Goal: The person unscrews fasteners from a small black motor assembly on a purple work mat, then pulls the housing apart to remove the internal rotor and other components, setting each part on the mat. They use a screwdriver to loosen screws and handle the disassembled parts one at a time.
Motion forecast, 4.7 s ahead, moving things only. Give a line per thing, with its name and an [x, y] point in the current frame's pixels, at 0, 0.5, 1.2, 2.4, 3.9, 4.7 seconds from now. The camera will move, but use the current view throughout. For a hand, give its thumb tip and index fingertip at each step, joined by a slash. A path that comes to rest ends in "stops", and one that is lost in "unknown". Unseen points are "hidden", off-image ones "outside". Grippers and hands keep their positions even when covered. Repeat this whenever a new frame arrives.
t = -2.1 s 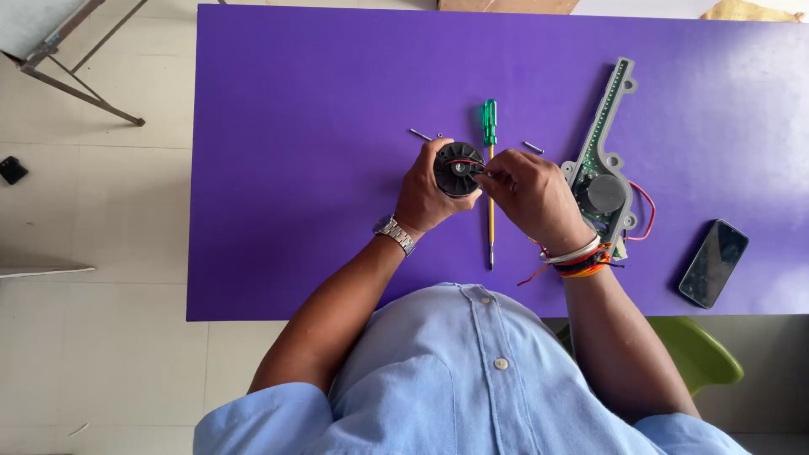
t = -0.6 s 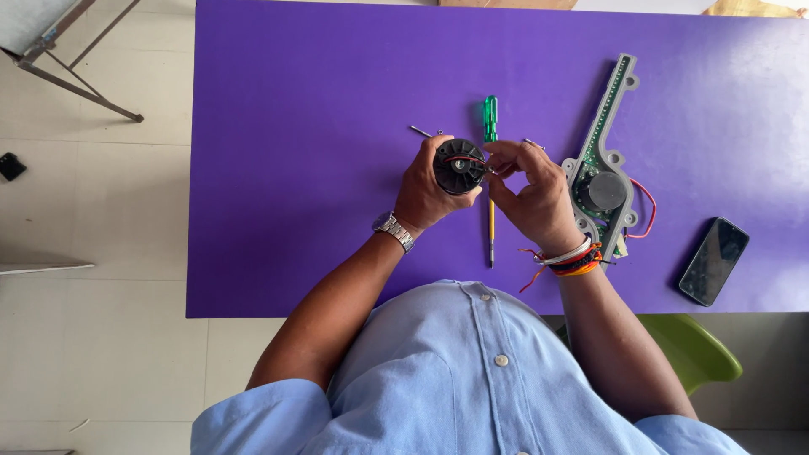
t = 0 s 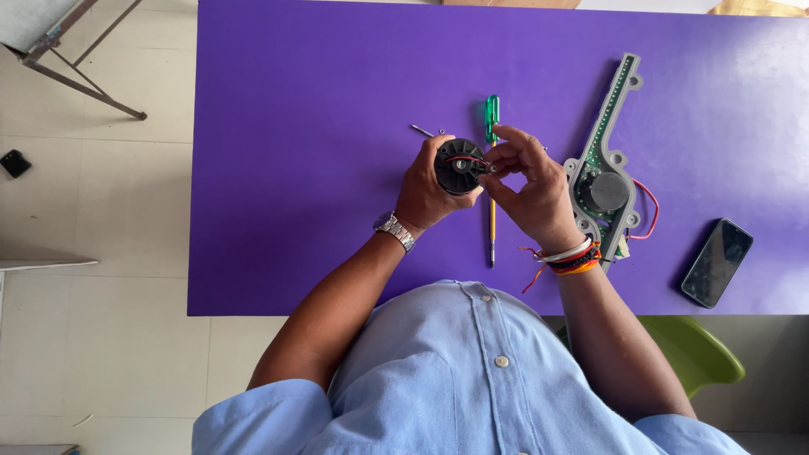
long metal bolt: [487, 169] [488, 171] [488, 174] [488, 174] [507, 160] [518, 180]
right hand: [481, 178]/[496, 129] [481, 181]/[497, 126] [481, 181]/[492, 129] [481, 180]/[483, 168] [510, 159]/[516, 153] [509, 159]/[518, 159]

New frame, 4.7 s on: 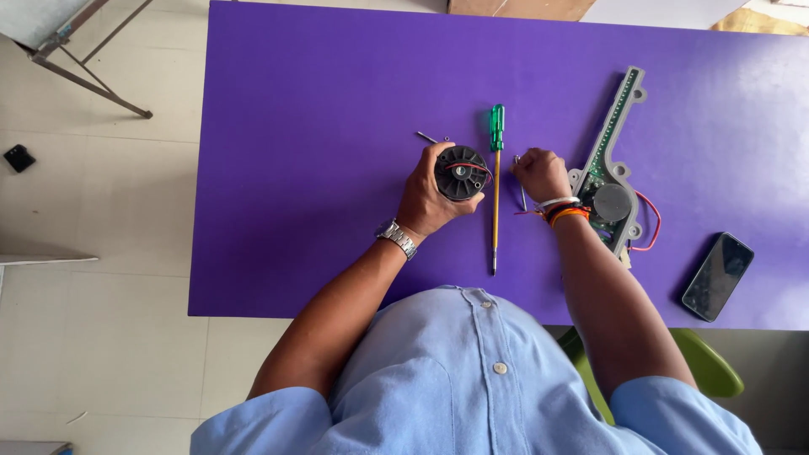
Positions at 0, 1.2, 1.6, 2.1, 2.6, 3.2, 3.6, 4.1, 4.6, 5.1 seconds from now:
round black motor end cap with wires: [460, 173] [467, 175] [464, 176] [463, 174] [465, 174] [464, 179] [463, 179] [464, 182] [465, 185] [480, 197]
long metal bolt: [521, 187] [502, 174] stops
left hand: [482, 195]/[453, 145] [485, 201]/[459, 149] [484, 199]/[457, 149] [485, 202]/[456, 148] [479, 201]/[459, 152] [478, 203]/[457, 155] [474, 196]/[456, 156] [475, 199]/[456, 159] [473, 204]/[457, 161] [483, 223]/[485, 168]
right hand: [512, 166]/[521, 166] [497, 182]/[502, 191] [523, 169]/[527, 177] [519, 161]/[525, 166] [444, 194]/[467, 145] [438, 197]/[466, 151] [441, 191]/[468, 150] [440, 194]/[467, 154] [443, 214]/[466, 153] [474, 226]/[480, 166]

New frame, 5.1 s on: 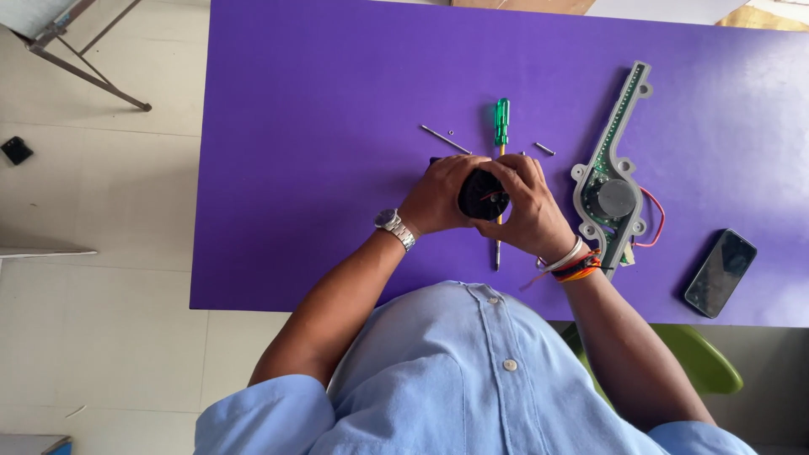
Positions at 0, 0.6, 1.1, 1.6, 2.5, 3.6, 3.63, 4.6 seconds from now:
black cylindrical motor housing: [461, 185] [447, 183] [447, 187] [448, 187] [434, 178] [425, 186] stops
round black motor end cap with wires: [484, 195] [482, 202] [481, 208] [481, 210] [521, 182] [476, 142] [477, 143] [492, 148]
left hand: [487, 220]/[489, 165] [486, 218]/[484, 173] [476, 218]/[483, 183] [480, 220]/[485, 185] [445, 204]/[435, 152] [452, 214]/[428, 160] [452, 214]/[429, 160] [454, 215]/[434, 161]
right hand: [478, 224]/[484, 164] [467, 226]/[495, 175] [464, 229]/[495, 186] [469, 231]/[495, 191] [567, 170]/[505, 164] [523, 128]/[478, 106] [525, 128]/[479, 105] [540, 131]/[491, 107]

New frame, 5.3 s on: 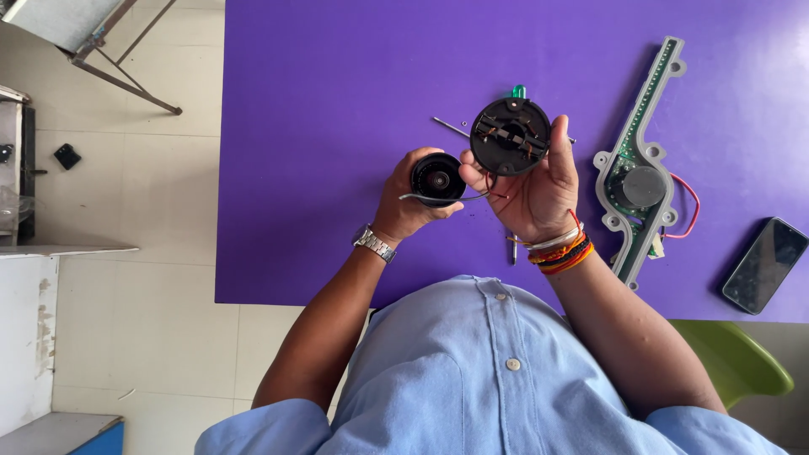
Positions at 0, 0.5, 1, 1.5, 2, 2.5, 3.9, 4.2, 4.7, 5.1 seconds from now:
black cylindrical motor housing: [437, 179] [439, 180] [437, 177] [435, 176] [431, 174] [429, 169] [480, 205] [476, 209] [471, 198] [475, 199]
round black motor end cap with wires: [509, 136] [521, 165] [533, 129] [501, 171] [490, 179] stops
left hand: [461, 206]/[440, 156] [463, 206]/[440, 154] [462, 203]/[438, 153] [462, 202]/[436, 151] [459, 199]/[431, 150] [457, 197]/[426, 147] [509, 242]/[474, 168] [496, 252]/[476, 173] [493, 226]/[470, 171] [488, 227]/[467, 170]
right hand: [572, 120]/[496, 122] [579, 119]/[505, 153] [596, 104]/[513, 126] [527, 163]/[507, 160] [511, 172]/[507, 171] [513, 184]/[514, 182] [469, 270]/[516, 189] [470, 272]/[518, 193] [484, 253]/[496, 185] [469, 215]/[491, 185]

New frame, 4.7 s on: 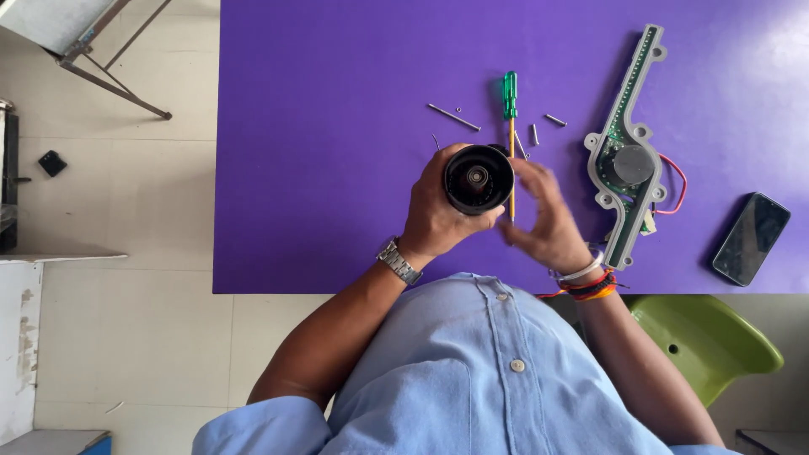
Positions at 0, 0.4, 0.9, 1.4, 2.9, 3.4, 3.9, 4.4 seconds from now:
left hand: [500, 207]/[476, 151] [491, 211]/[471, 152] [491, 207]/[471, 153] [485, 205]/[467, 153] [479, 205]/[469, 157] stops
right hand: [489, 236]/[501, 166] [474, 197]/[497, 166] [479, 198]/[483, 167] [485, 222]/[487, 175] [480, 197]/[484, 163] [476, 196]/[483, 141] [466, 194]/[477, 163] [472, 195]/[468, 171]

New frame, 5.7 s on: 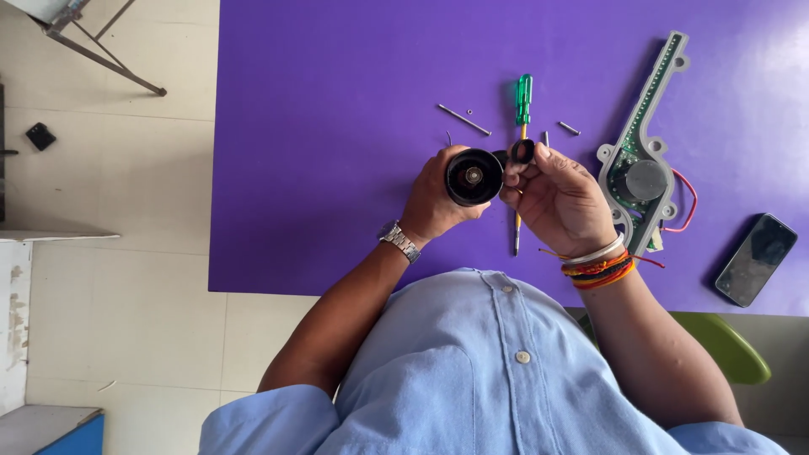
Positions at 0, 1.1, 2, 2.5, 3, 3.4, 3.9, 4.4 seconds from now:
black cylindrical motor housing: [473, 177] [469, 180] [471, 172] [444, 179] [425, 184] [416, 193] [420, 192] [414, 188]
small black ring: [522, 152] [556, 160] [555, 175] [555, 185] stops
green-handled screwdriver: [521, 162] [521, 162] [521, 162] [521, 162] [521, 162] [521, 162] [526, 165] [493, 213]
left hand: [485, 203]/[470, 154] [484, 205]/[466, 156] [495, 189]/[482, 143] [461, 203]/[461, 144] [441, 200]/[437, 156] [431, 207]/[426, 164] [437, 203]/[434, 166] [432, 205]/[418, 156]
right hand: [548, 147]/[524, 153] [552, 165]/[561, 158] [500, 216]/[534, 158] [474, 239]/[490, 163] [498, 196]/[524, 162] [510, 216]/[524, 214] [519, 205]/[527, 209] [535, 259]/[531, 259]

